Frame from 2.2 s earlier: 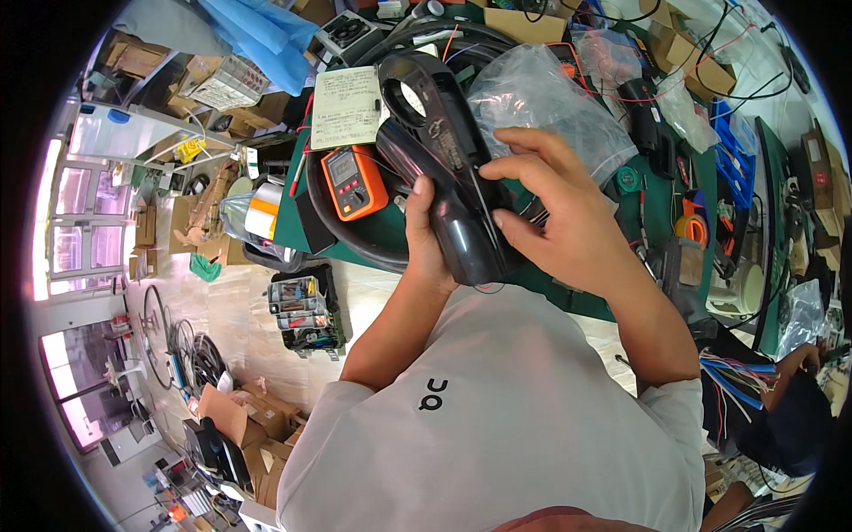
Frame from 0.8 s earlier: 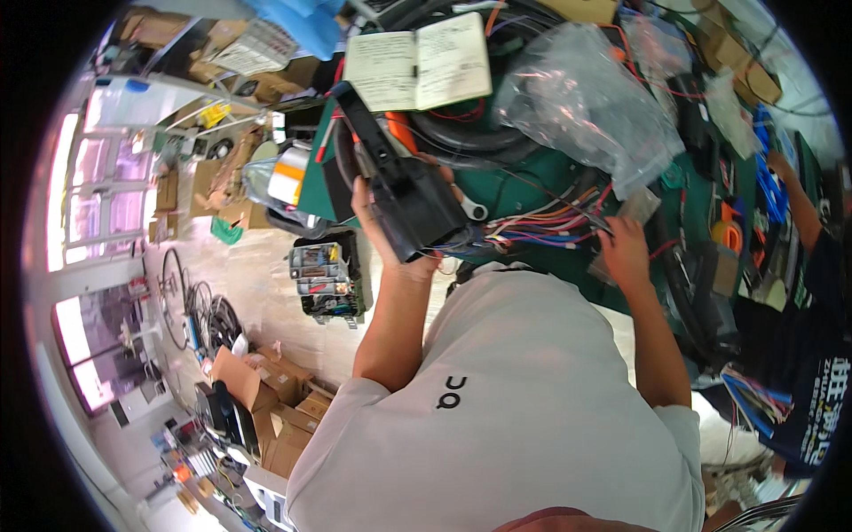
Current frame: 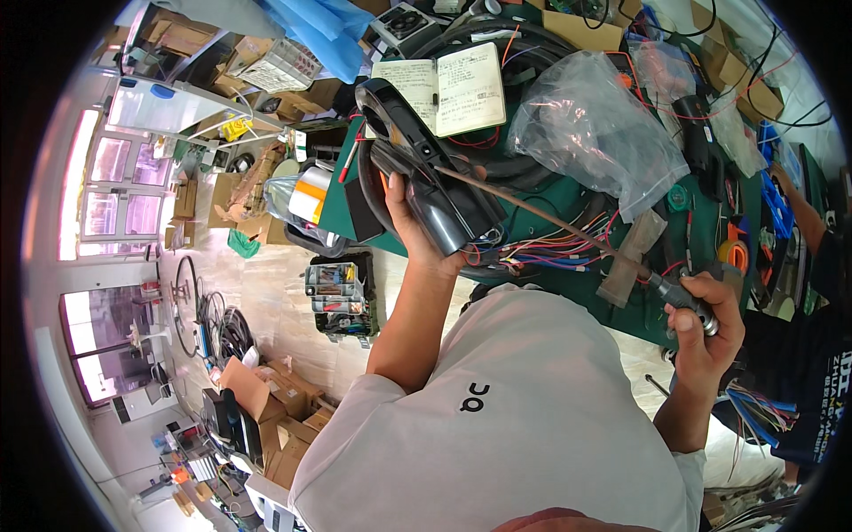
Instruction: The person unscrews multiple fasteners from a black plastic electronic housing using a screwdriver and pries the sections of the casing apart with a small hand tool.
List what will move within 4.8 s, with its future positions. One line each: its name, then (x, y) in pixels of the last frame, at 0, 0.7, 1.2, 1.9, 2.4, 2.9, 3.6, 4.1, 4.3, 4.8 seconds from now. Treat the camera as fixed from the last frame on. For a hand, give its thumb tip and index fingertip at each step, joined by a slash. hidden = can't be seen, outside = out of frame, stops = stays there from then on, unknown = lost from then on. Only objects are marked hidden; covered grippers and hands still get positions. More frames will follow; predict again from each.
black plastic charging-gun housing: (426, 173) (416, 160) (430, 166) (431, 164) (434, 163) (434, 169) (449, 173) (443, 163) stops
long screwdriver with gray handle: (586, 238) (582, 256) (581, 249) (582, 236) (587, 237) (583, 233) (616, 204) stops
left hand: (389, 176)/(442, 149) (403, 180)/(441, 153) (421, 181)/(450, 168) (427, 181)/(445, 169) (428, 177)/(449, 170) (428, 178)/(445, 171) (447, 180)/(462, 173) (436, 175)/(457, 162) stops
right hand: (676, 313)/(687, 283) (659, 301)/(636, 319) (646, 300)/(635, 304) (634, 287)/(643, 282) (643, 272)/(647, 274) (638, 271)/(644, 270) (710, 221)/(690, 229) (707, 233)/(688, 233) (691, 241)/(688, 237) (694, 251)/(695, 237)

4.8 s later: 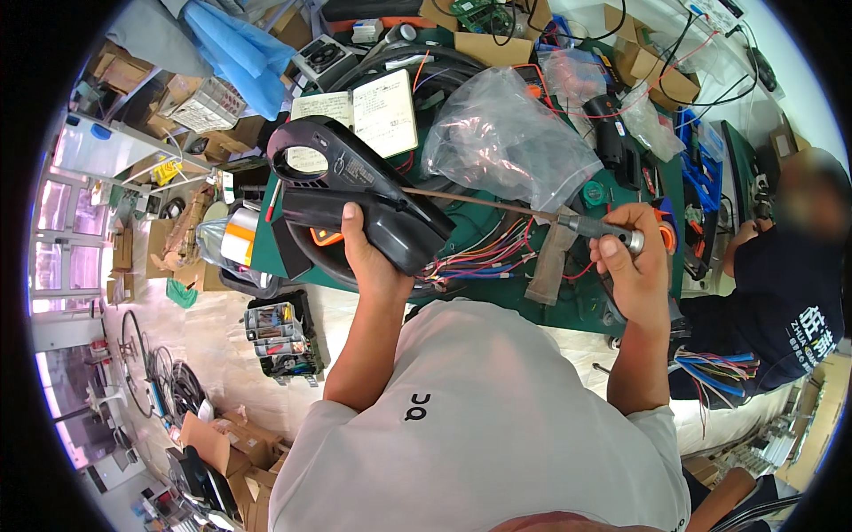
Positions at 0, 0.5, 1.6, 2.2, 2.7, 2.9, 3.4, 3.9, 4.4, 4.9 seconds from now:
black plastic charging-gun housing: (359, 194) (355, 195) (356, 194) (359, 195) (342, 204) (337, 207) (304, 180) (277, 125) (261, 127) (280, 126)
long screwdriver with gray handle: (526, 210) (519, 218) (521, 219) (522, 216) (513, 233) (515, 262) (502, 250) (513, 160) (506, 144) (517, 153)
left hand: (347, 205)/(370, 189) (346, 206)/(371, 190) (347, 206)/(366, 191) (344, 205)/(368, 187) (322, 216)/(353, 183) (311, 221)/(353, 175) (275, 204)/(320, 152) (250, 159)/(312, 97) (235, 166)/(307, 96) (252, 164)/(319, 103)
right hand: (606, 235)/(607, 223) (596, 238)/(599, 239) (590, 241)/(598, 239) (599, 225)/(593, 233) (580, 275)/(614, 262) (571, 316)/(619, 284) (550, 330)/(621, 265) (623, 243)/(668, 194) (649, 224)/(658, 207) (650, 229)/(660, 198)

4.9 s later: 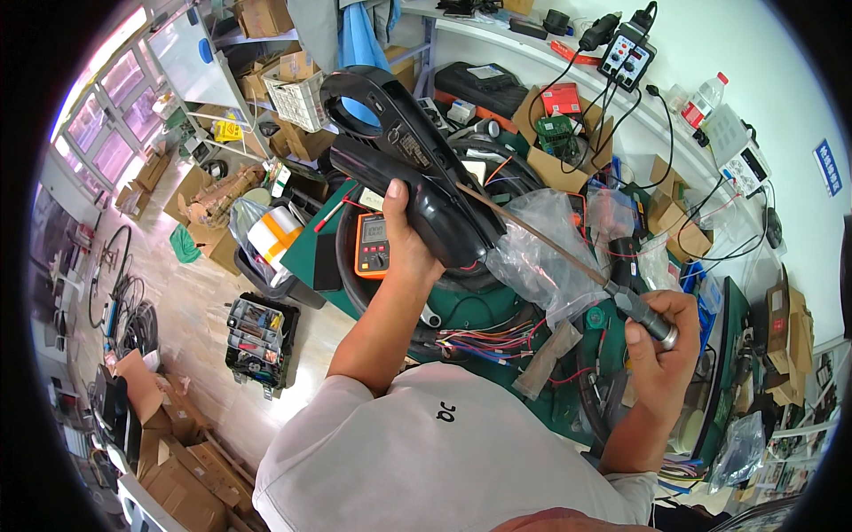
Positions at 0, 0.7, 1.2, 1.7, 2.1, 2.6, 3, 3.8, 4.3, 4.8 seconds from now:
black plastic charging-gun housing: (411, 166) (415, 173) (399, 189) (399, 202) (397, 220) (403, 231) (412, 227) (422, 231) stops
long screwdriver with gray handle: (570, 258) (567, 265) (553, 277) (547, 290) (536, 311) (536, 314) (551, 318) (540, 316) (535, 319) (535, 326)
left hand: (384, 181)/(441, 166) (389, 188)/(446, 173) (379, 202)/(427, 182) (378, 213)/(421, 193) (376, 228)/(411, 211) (392, 234)/(416, 220) (402, 234)/(425, 221) (406, 238)/(440, 226) stops
right hand: (638, 320)/(648, 308) (623, 335)/(643, 318) (624, 323)/(630, 318) (604, 340)/(618, 324) (584, 348)/(592, 345) (580, 342)/(574, 352) (575, 351)/(585, 342) (585, 356)/(593, 348) (575, 368)/(591, 354) (572, 375)/(592, 360)

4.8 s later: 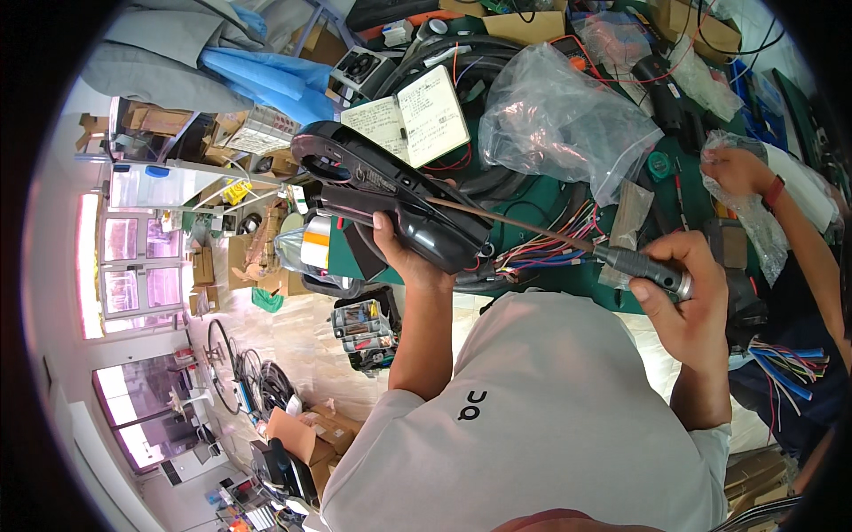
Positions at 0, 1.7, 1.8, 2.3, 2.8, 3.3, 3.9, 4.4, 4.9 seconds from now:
black plastic charging-gun housing: (387, 196) (397, 194) (400, 193) (408, 193) (407, 193) (403, 193) (402, 194) (404, 192) (411, 195)
long screwdriver with gray handle: (562, 238) (578, 244) (579, 242) (583, 239) (583, 232) (573, 229) stops
left hand: (372, 215)/(406, 172) (373, 215)/(410, 169) (375, 215)/(411, 169) (389, 214)/(420, 174) (390, 212)/(417, 176) (385, 213)/(411, 180) (388, 212)/(404, 183) (391, 212)/(413, 182) (398, 211)/(412, 186)
right hand: (635, 287)/(656, 258) (659, 277)/(649, 284) (655, 282)/(651, 282) (643, 286)/(659, 269) (649, 270)/(655, 258) (637, 271)/(651, 250) (644, 259)/(646, 251) (640, 261)/(648, 252) (650, 248)/(654, 257)

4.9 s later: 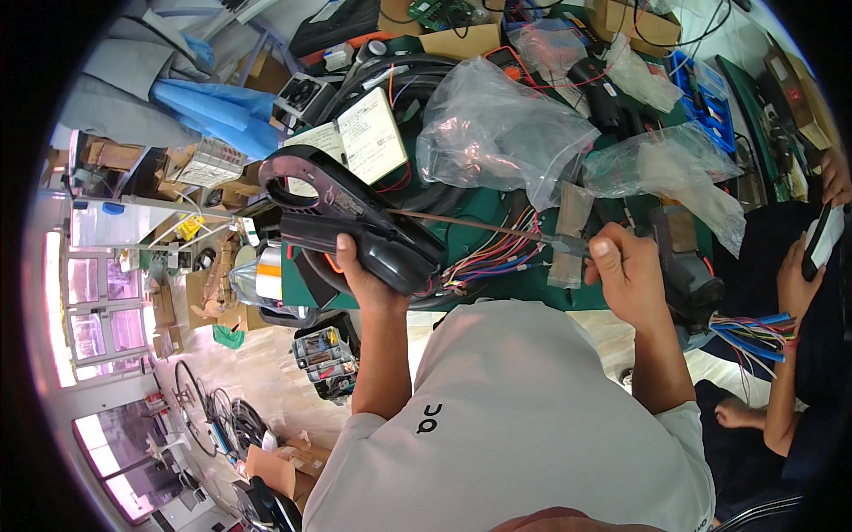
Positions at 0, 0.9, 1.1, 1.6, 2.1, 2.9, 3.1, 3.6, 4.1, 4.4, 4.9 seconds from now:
black plastic charging-gun housing: (350, 219) (321, 256) (325, 257) (340, 249) (349, 236) (354, 233) (354, 233) (354, 231) (356, 229) (367, 221) (371, 213)
long screwdriver with gray handle: (506, 230) (467, 218) (481, 215) (482, 241) (496, 235) (501, 234) (501, 234) (502, 234) (506, 233) (520, 231) (526, 231)
left hand: (338, 237)/(351, 210) (328, 264)/(337, 250) (330, 265)/(338, 251) (331, 268)/(350, 238) (336, 252)/(356, 226) (340, 247)/(361, 225) (339, 246)/(360, 224) (342, 245)/(355, 224) (343, 243)/(357, 222) (353, 232)/(375, 214) (360, 227)/(376, 207)
right hand: (587, 244)/(594, 252) (548, 216)/(553, 209) (553, 216)/(563, 217) (554, 249)/(563, 245) (562, 253)/(569, 243) (568, 250)/(572, 240) (568, 250)/(573, 240) (567, 249)/(572, 239) (566, 253)/(574, 240) (578, 254)/(584, 239) (590, 253)/(599, 249)

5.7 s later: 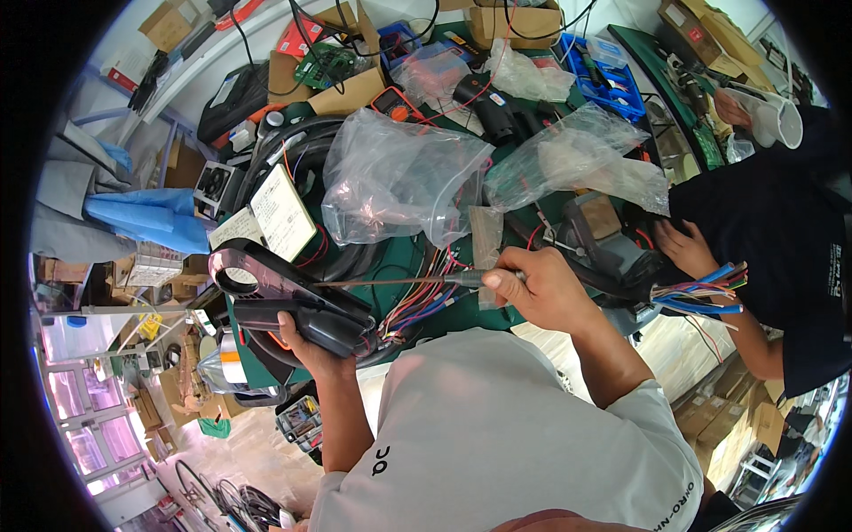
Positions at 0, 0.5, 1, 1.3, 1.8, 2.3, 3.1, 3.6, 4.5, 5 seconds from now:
right hand: (485, 285)/(497, 274) (477, 292)/(490, 270) (482, 291)/(495, 275) (475, 289)/(487, 266) (475, 291)/(488, 273) (485, 281)/(495, 281) (477, 301)/(486, 273) (479, 294)/(491, 278) (490, 295)/(500, 274) (492, 290)/(504, 277)

